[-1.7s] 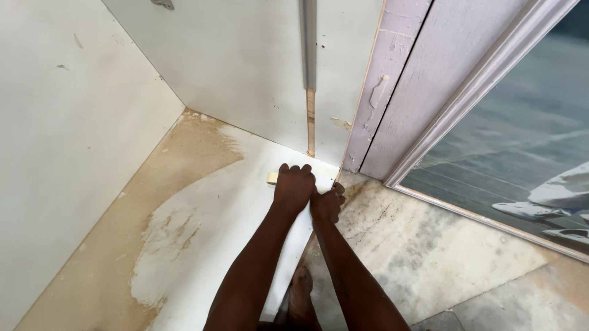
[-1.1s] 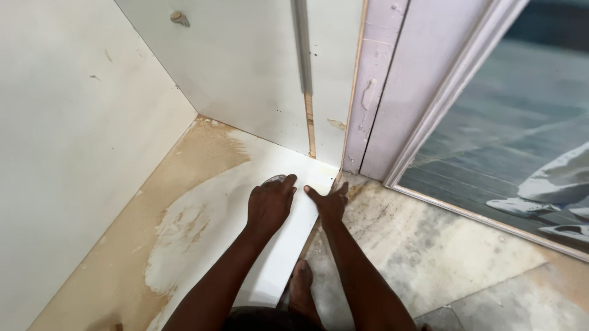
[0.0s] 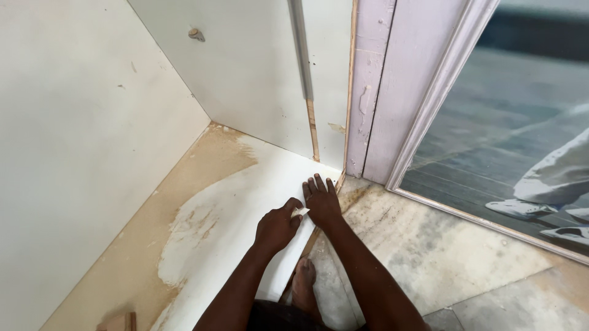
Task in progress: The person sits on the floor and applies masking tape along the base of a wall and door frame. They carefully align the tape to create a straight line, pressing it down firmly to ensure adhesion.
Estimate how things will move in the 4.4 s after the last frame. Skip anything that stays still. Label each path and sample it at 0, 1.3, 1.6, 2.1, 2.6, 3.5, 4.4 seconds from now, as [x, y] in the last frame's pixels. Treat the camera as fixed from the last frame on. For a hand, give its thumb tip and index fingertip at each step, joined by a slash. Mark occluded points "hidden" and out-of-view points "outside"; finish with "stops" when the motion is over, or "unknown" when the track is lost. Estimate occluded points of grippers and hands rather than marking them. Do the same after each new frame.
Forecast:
roll of masking tape: [297, 213] [317, 221] [310, 215] [297, 205] [285, 194] [299, 213] [267, 195]
left hand: [300, 218]/[299, 208] [319, 225]/[315, 220] [320, 211]/[319, 208] [320, 208]/[317, 207] [317, 204]/[316, 206] [296, 200]/[289, 197] [299, 200]/[296, 199]
right hand: [312, 203]/[305, 182] [333, 221]/[332, 219] [329, 218]/[329, 216] [325, 215]/[326, 216] [322, 235]/[334, 217] [323, 212]/[336, 210] [304, 202]/[335, 203]

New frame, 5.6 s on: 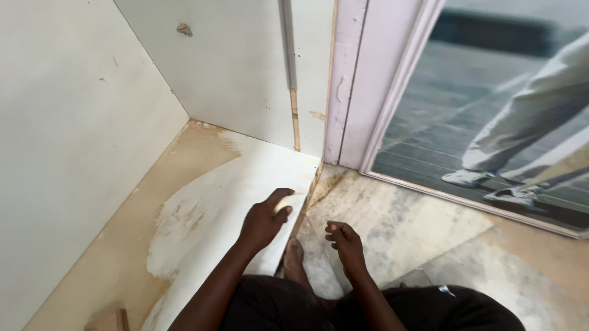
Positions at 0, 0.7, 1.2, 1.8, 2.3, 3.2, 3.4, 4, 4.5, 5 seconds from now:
roll of masking tape: [283, 205] [335, 306] [318, 283] [285, 232] [267, 198] [270, 196] [268, 196] [263, 194] [259, 194] [255, 194]
left hand: [292, 208]/[292, 193] [343, 325]/[347, 297] [325, 308]/[325, 265] [286, 236]/[281, 234] [296, 199]/[294, 202] [299, 202]/[296, 203] [296, 199]/[295, 202] [291, 196]/[290, 200] [280, 199]/[275, 198] [284, 200]/[281, 199]
right hand: [332, 225]/[329, 223] [351, 293]/[352, 288] [339, 268]/[340, 266] [314, 229]/[315, 230] [305, 213]/[306, 214] [303, 212]/[303, 214] [305, 215]/[311, 214] [293, 237]/[306, 210] [298, 209]/[308, 207] [288, 203]/[309, 204]

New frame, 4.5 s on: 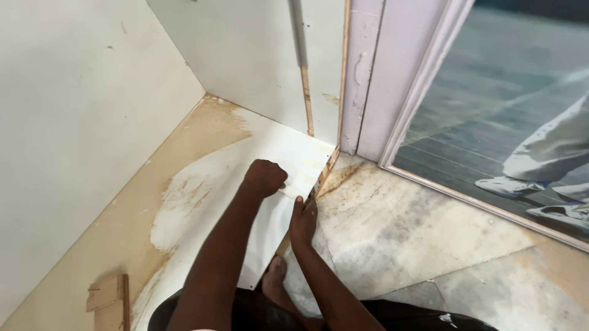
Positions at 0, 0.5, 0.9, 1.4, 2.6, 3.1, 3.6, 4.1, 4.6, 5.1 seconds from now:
roll of masking tape: [258, 178] [255, 177] [255, 183] [246, 181] [289, 234] [263, 205] [264, 201] [262, 200] [247, 193] [232, 186]
left hand: [280, 186]/[275, 184] [285, 187]/[283, 186] [284, 194]/[280, 196] [275, 192]/[275, 187] [289, 245]/[287, 226] [291, 221]/[287, 221] [291, 217]/[287, 218] [288, 225]/[286, 223] [279, 211]/[277, 206] [263, 191]/[262, 191]
right hand: [299, 198]/[312, 196] [289, 191]/[312, 194] [290, 191]/[314, 196] [287, 190]/[318, 192] [303, 236]/[307, 230] [297, 223]/[297, 218] [295, 224]/[296, 215] [291, 241]/[300, 220] [281, 249]/[300, 226] [283, 207]/[309, 209]

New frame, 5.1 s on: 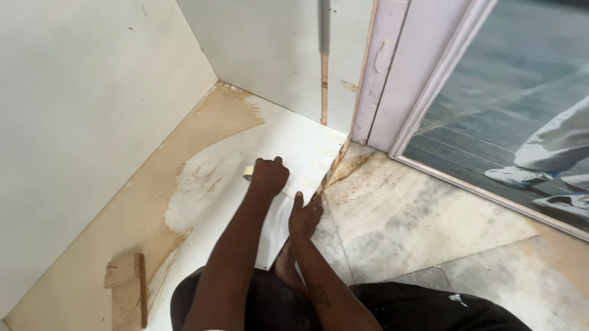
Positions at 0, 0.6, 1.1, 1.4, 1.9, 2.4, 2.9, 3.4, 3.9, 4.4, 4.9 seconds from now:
roll of masking tape: [249, 172] [254, 181] [250, 180] [268, 190] [302, 210] [310, 231] [302, 224] hidden hidden hidden hidden
left hand: [279, 177]/[278, 178] [283, 186]/[283, 188] [281, 195]/[281, 194] [260, 183]/[261, 174] [302, 218]/[309, 205] [315, 243]/[323, 213] [301, 232]/[300, 218] [299, 219]/[297, 217] [297, 219]/[295, 219] [297, 221]/[292, 217] [295, 220]/[290, 216]
right hand: [298, 194]/[322, 197] [289, 188]/[320, 193] [290, 187]/[321, 192] [279, 198]/[323, 191] [323, 218]/[321, 207] [322, 226]/[322, 227] [317, 227]/[316, 224] [306, 222]/[305, 222] [305, 224]/[303, 223] [310, 235]/[322, 225] [295, 243]/[311, 223]

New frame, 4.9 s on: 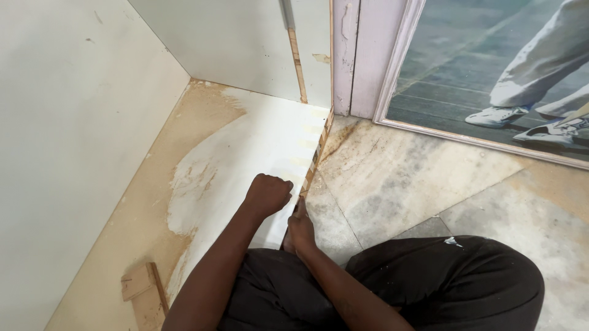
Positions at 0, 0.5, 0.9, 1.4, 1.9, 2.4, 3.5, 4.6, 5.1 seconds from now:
roll of masking tape: hidden hidden [239, 178] [239, 180] [241, 180] [239, 180] [240, 179] [251, 163] [256, 164]
left hand: [287, 195]/[281, 194] [276, 192]/[271, 193] [273, 189]/[267, 188] [267, 185]/[266, 187] [270, 186]/[268, 187] [269, 185]/[266, 187] [272, 191]/[270, 192] [254, 167]/[251, 157] [259, 169]/[256, 158]
right hand: [292, 219]/[304, 198] [290, 201]/[302, 202] [285, 194]/[303, 192] [295, 196]/[298, 196] [285, 194]/[303, 195] [279, 190]/[301, 190] [277, 191]/[303, 196] [270, 188]/[307, 192] [271, 183]/[305, 188]

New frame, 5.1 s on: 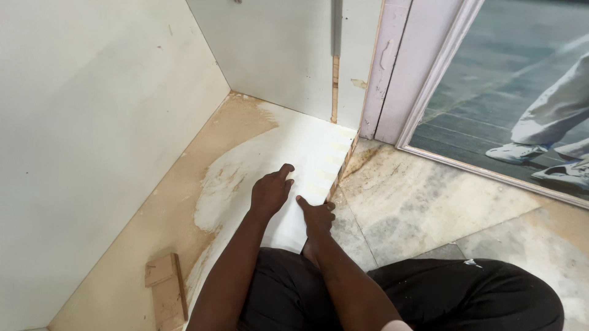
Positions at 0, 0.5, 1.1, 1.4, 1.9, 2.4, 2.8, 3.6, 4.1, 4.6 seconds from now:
roll of masking tape: [290, 176] [291, 182] [464, 174] [532, 197] [388, 214] [288, 230] [198, 317] [311, 237] [297, 217] [285, 202]
left hand: [292, 181]/[290, 170] [296, 189]/[296, 176] [462, 184]/[475, 164] [525, 208]/[547, 190] [393, 230]/[398, 203] [307, 231]/[281, 211] [207, 312]/[214, 274] [313, 254]/[314, 225] [305, 217]/[305, 217] [306, 218]/[304, 218]
right hand: [297, 197]/[328, 205] [509, 252]/[502, 238] outside outside [586, 233]/outside [385, 202]/[386, 181] outside [319, 233]/[316, 231] [319, 224]/[318, 225] [316, 225]/[314, 226]

